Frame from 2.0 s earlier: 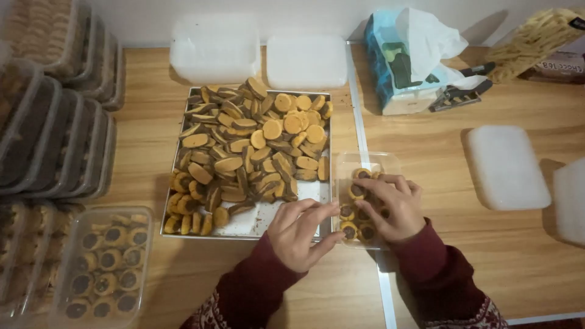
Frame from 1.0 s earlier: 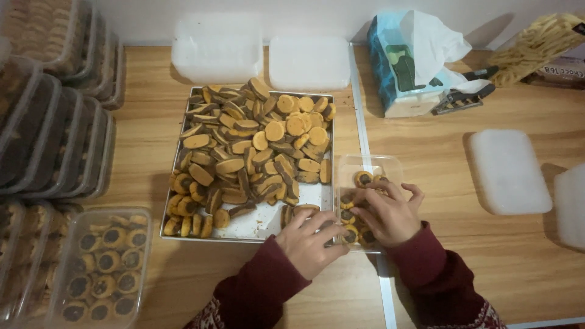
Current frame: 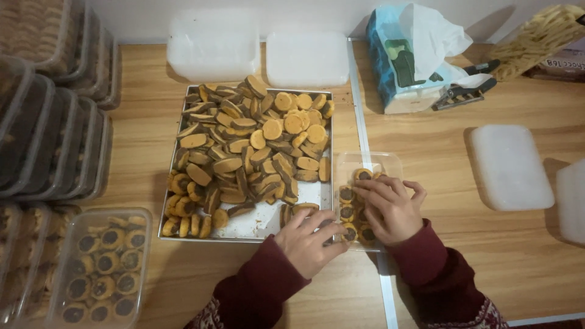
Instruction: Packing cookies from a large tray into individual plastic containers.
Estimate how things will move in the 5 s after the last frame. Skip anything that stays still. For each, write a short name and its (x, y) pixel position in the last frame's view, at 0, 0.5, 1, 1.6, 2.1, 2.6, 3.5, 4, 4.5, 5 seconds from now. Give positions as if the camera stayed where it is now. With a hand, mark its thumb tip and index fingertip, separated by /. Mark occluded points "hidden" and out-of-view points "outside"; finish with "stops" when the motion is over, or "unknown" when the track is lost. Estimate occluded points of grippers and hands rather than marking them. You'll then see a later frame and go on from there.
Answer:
round chocolate-centered cookie: (272, 129) (272, 129) (272, 129) (272, 129) (272, 129) (270, 126) (265, 126) (301, 147) (374, 204) (383, 198)
left hand: (335, 239)/(344, 244) (333, 242)/(343, 243) (332, 235)/(339, 247) (342, 240)/(347, 213) (278, 142)/(262, 103) (277, 142)/(267, 116) (263, 131)/(259, 125) (300, 151)/(281, 127) (369, 202)/(359, 171) (384, 220)/(370, 182)
right hand: (369, 206)/(353, 189) (377, 204)/(359, 184) (404, 186)/(387, 169) (431, 157)/(426, 146) (422, 157)/(421, 144) (419, 156)/(415, 145) (417, 156)/(415, 145) (417, 164)/(428, 144) (371, 217)/(375, 188) (372, 210)/(385, 186)

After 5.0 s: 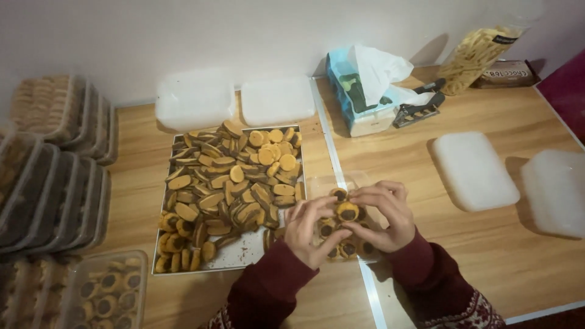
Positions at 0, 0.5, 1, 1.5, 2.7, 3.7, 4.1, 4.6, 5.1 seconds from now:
round chocolate-centered cookie: (348, 212) (341, 217) (342, 217) (342, 219) (343, 220) (342, 216) (338, 213) (352, 203) (358, 192)
left hand: (352, 232)/(335, 199) (341, 227)/(331, 206) (339, 225)/(328, 201) (340, 228)/(336, 212) (350, 243)/(332, 197) (338, 226)/(328, 199) (334, 222)/(323, 198) (338, 221)/(324, 192) (354, 271)/(353, 264)
right hand: (340, 224)/(347, 201) (337, 227)/(344, 203) (341, 223)/(344, 206) (339, 228)/(346, 212) (342, 225)/(342, 215) (339, 225)/(349, 206) (339, 219)/(343, 202) (352, 215)/(358, 194) (359, 202)/(359, 185)

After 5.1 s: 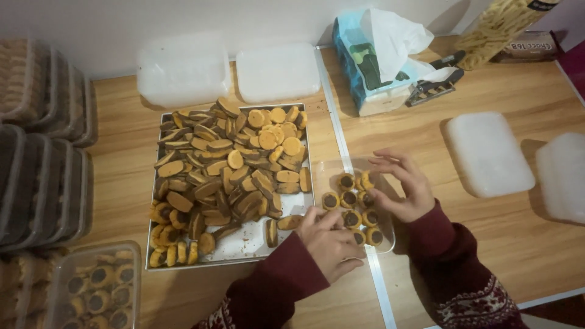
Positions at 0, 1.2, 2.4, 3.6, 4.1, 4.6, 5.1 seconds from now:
clear plastic container of cookies: (353, 207) (354, 234) (351, 237) (351, 238) (351, 238) (354, 238) (355, 241)
left hand: (364, 265)/(362, 257) (344, 216)/(341, 189) (334, 207)/(332, 186) (329, 201)/(328, 185) (326, 196)/(323, 180) (310, 230)/(306, 211) (310, 233)/(310, 219)
right hand: (370, 191)/(370, 173) (337, 215)/(333, 197) (336, 218)/(335, 203) (333, 219)/(337, 204) (331, 220)/(338, 207) (331, 223)/(336, 202) (343, 214)/(330, 206)

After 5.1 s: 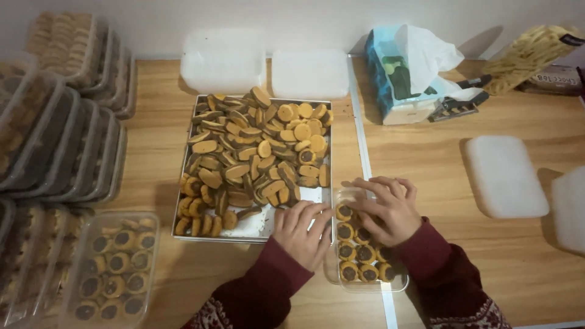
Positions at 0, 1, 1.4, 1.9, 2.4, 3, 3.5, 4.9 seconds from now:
clear plastic container of cookies: (368, 239) (369, 210) (364, 200) stops
left hand: (329, 224)/(330, 211) (324, 228)/(329, 220) (310, 220)/(314, 206) (302, 212)/(299, 197) (287, 209)/(297, 199) (226, 180)/(226, 167) (226, 183)/(236, 170) (213, 190)/(203, 184)
right hand: (359, 212)/(348, 203) (398, 193)/(388, 171) (379, 202)/(378, 168) (378, 206)/(372, 173) (421, 172)/(418, 162) (421, 170)/(419, 161) (424, 172)/(419, 163) (330, 130)/(335, 112)

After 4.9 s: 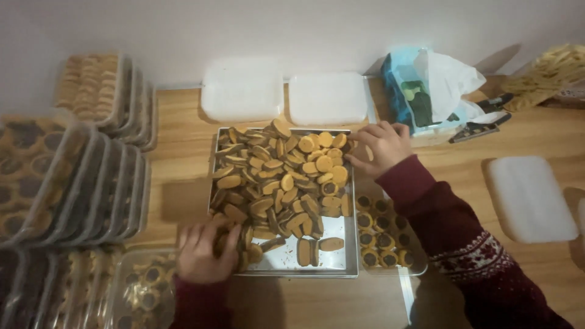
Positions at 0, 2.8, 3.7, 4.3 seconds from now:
round chocolate-centered cookie: (350, 146) (393, 190) (393, 183) (391, 185)
left hand: (236, 226)/(226, 221) (411, 305)/(405, 296) (328, 244)/(334, 235) (332, 245)/(336, 234)
right hand: (347, 156)/(352, 138) (398, 189)/(398, 186) (419, 187)/(400, 193) (409, 186)/(397, 186)

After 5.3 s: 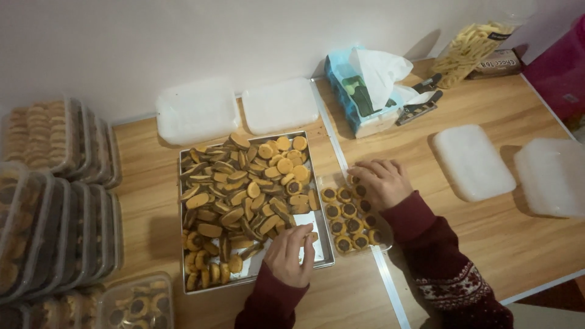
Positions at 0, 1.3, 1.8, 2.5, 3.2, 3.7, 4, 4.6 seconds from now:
round chocolate-centered cookie: (354, 179) (364, 191) (364, 191) (364, 191) (364, 191) (364, 191) hidden hidden
round chocolate-centered cookie: hidden hidden hidden hidden (289, 177) (348, 178) (360, 187) (366, 193)
left hand: (308, 239)/(311, 227) (284, 240)/(303, 221) (302, 239)/(304, 220) (293, 195)/(284, 183) (293, 183)/(282, 170) (349, 185)/(334, 168) (358, 192)/(354, 177) (375, 201)/(373, 183)
right hand: (371, 182)/(352, 171) (398, 159)/(390, 154) (397, 163)/(388, 154) (397, 161)/(397, 143) (391, 161)/(389, 150) (380, 174)/(374, 166) (372, 196)/(370, 175) (367, 201)/(371, 168)

